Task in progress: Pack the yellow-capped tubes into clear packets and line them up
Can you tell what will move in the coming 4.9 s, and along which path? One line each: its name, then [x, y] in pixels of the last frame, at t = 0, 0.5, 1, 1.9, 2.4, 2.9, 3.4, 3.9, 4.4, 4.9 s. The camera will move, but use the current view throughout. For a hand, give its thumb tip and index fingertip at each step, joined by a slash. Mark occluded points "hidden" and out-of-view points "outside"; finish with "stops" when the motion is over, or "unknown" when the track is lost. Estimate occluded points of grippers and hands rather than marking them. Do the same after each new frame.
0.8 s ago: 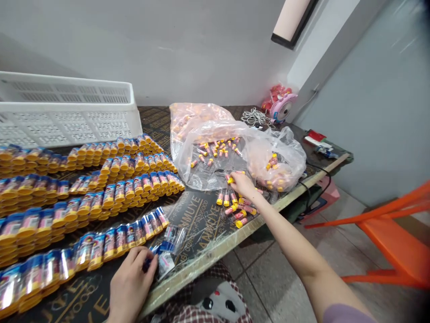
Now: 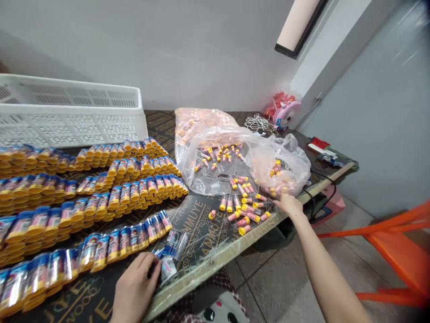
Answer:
yellow-capped pink tube: [212, 214] [212, 214] [214, 213] [212, 215] [185, 270] [188, 259] [182, 260] [173, 268] [170, 269] [171, 277]
clear packet with blue top: hidden hidden [160, 262] [151, 258] [150, 258] [150, 259] [154, 255] [150, 260] [148, 264] [163, 268]
left hand: [160, 261]/[158, 265] [150, 264]/[143, 265] [150, 266]/[153, 261] [147, 249]/[147, 251] [141, 247]/[143, 252] [140, 249]/[140, 253] [141, 249]/[139, 253] [137, 249]/[136, 257] [140, 251]/[139, 258] [166, 264]/[164, 265]
right hand: [271, 200]/[274, 196] [251, 198]/[252, 185] [220, 208]/[217, 207] [210, 215]/[209, 208] [172, 271]/[178, 235] [175, 263]/[180, 252] [183, 270]/[173, 258] [178, 282]/[162, 274] [176, 287]/[156, 279] [178, 285]/[166, 249]

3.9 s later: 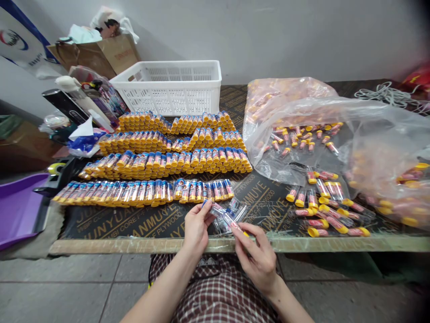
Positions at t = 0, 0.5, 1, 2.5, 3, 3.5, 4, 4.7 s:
clear packet with blue top: [220, 213] [219, 215] [231, 223] hidden hidden hidden hidden hidden
yellow-capped pink tube: [293, 193] [293, 193] [293, 193] [292, 194] [265, 202] [260, 208] [258, 211] [256, 214]
clear packet with blue top: hidden hidden hidden [224, 219] [230, 213] [226, 212] [223, 208] [222, 217]
left hand: [213, 200]/[210, 206] [215, 202]/[212, 207] [237, 222]/[232, 221] [219, 215]/[215, 214] [231, 212]/[227, 212] [226, 211]/[224, 209] [222, 203]/[218, 206] [216, 216]/[218, 217]
right hand: [241, 240]/[235, 226] [239, 243]/[229, 228] [240, 243]/[238, 210] [283, 193]/[290, 187] [266, 206]/[264, 199] [263, 214]/[262, 207] [263, 221]/[262, 212] [261, 225]/[259, 215]

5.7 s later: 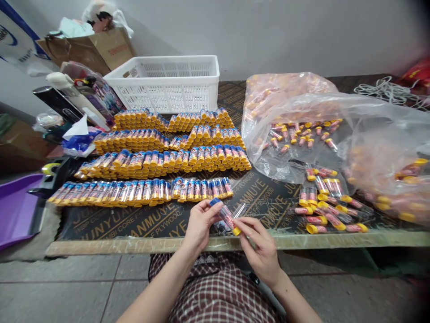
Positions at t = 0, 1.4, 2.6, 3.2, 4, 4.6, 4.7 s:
yellow-capped pink tube: [230, 222] [214, 185] hidden hidden hidden hidden hidden
clear packet with blue top: [223, 213] [213, 183] hidden hidden hidden hidden hidden
yellow-capped pink tube: hidden hidden [263, 216] [246, 216] [238, 233] [227, 192] [225, 187]
clear packet with blue top: hidden [221, 217] [221, 216] [221, 206] [236, 224] [226, 187] [223, 185]
left hand: [223, 203]/[219, 205] [218, 184]/[212, 177] [221, 217]/[216, 219] [216, 198]/[213, 202] [242, 227]/[238, 221] [236, 201]/[227, 190] [230, 189]/[220, 179]
right hand: [243, 235]/[234, 221] [275, 212]/[273, 196] [261, 217]/[260, 214] [256, 233]/[252, 219] [246, 243]/[240, 210] [249, 235]/[255, 201] [253, 230]/[258, 199]

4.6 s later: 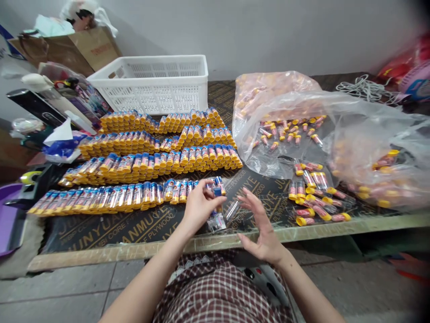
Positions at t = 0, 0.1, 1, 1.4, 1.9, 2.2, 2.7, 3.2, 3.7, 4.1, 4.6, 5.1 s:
yellow-capped pink tube: hidden hidden hidden [264, 195] [263, 212] [263, 213] [240, 216] [233, 220] [225, 220] [230, 232] [227, 231] [219, 184]
clear packet with blue top: [216, 221] [216, 221] [216, 221] [216, 221] [217, 218] [216, 212] [213, 205] [212, 207] [218, 208] [228, 223] [225, 223] [218, 182]
left hand: [227, 199]/[218, 189] [221, 189]/[212, 178] [210, 215]/[209, 209] [209, 214]/[207, 219] [211, 217]/[207, 223] [218, 211]/[209, 205] [207, 198]/[206, 202] [204, 197]/[204, 204] [218, 206]/[214, 201] [233, 225]/[232, 225] [230, 224]/[230, 225] [210, 214]/[208, 212]
right hand: [241, 233]/[245, 198] [244, 227]/[247, 197] [284, 171]/[290, 166] [257, 198]/[256, 190] [255, 214]/[247, 203] [253, 212]/[255, 203] [246, 227]/[244, 218] [241, 231]/[235, 221] [239, 232]/[229, 217] [238, 241]/[230, 207] [235, 242]/[227, 207] [221, 193]/[212, 169]

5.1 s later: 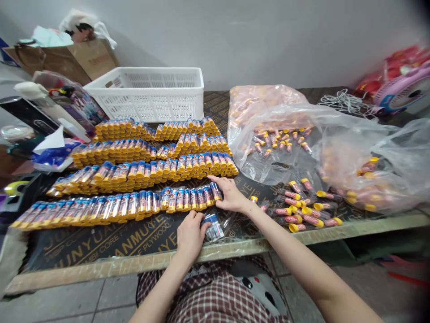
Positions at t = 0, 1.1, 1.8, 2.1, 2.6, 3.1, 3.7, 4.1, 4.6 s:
yellow-capped pink tube: [253, 201] [242, 214] [227, 229] [220, 233] [224, 242] [222, 232] [213, 192] stops
clear packet with blue top: [213, 227] [208, 223] [208, 216] [212, 220] [221, 234] [220, 225] [213, 190] stops
yellow-capped pink tube: [264, 207] [264, 207] [264, 207] [264, 207] [264, 207] [264, 207] [262, 210] [261, 212] [237, 217]
clear packet with blue top: hidden hidden hidden hidden hidden hidden [213, 229] [211, 227] [205, 216]
left hand: [207, 222]/[205, 220] [206, 222]/[198, 220] [200, 208]/[200, 213] [215, 219]/[210, 212] [225, 232]/[224, 228] [217, 223]/[219, 228] [205, 221]/[205, 223] [204, 222]/[205, 225] [210, 219]/[203, 214]
right hand: [218, 200]/[208, 176] [249, 223]/[247, 215] [236, 245]/[231, 233] [234, 242]/[224, 231] [233, 253]/[220, 219] [231, 241]/[221, 208] [226, 201]/[222, 178] [258, 213]/[259, 201] [248, 226]/[245, 217]

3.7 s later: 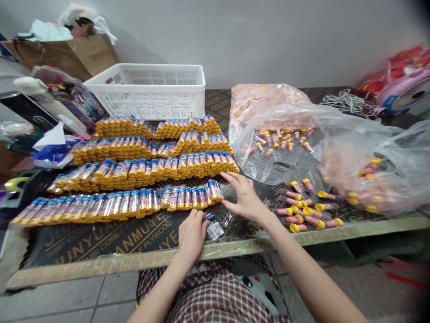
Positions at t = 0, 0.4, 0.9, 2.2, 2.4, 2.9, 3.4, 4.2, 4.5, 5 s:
yellow-capped pink tube: [263, 211] [263, 212] [240, 215] [225, 234] [227, 237] [225, 229] [203, 194] hidden hidden hidden
clear packet with blue top: [214, 228] [213, 226] [207, 216] [222, 225] [225, 229] [223, 223] [202, 192] hidden hidden hidden
yellow-capped pink tube: hidden hidden hidden hidden hidden hidden hidden [256, 218] [245, 218] [235, 221]
clear packet with blue top: hidden hidden hidden hidden hidden hidden [210, 225] [211, 225] [208, 216] [208, 214]
left hand: [206, 220]/[206, 222] [205, 221]/[206, 224] [212, 218]/[204, 213] [226, 228]/[224, 228] [228, 232]/[227, 231] [226, 222]/[224, 223] [206, 192]/[202, 194] [204, 222]/[204, 225] [212, 218]/[202, 213] [204, 207]/[203, 212]
right hand: [227, 200]/[224, 177] [259, 213]/[261, 201] [250, 226]/[246, 217] [234, 242]/[228, 211] [235, 248]/[225, 214] [233, 244]/[233, 206] [263, 215]/[263, 200] [250, 217]/[252, 212] [249, 226]/[246, 216] [242, 235]/[241, 224]

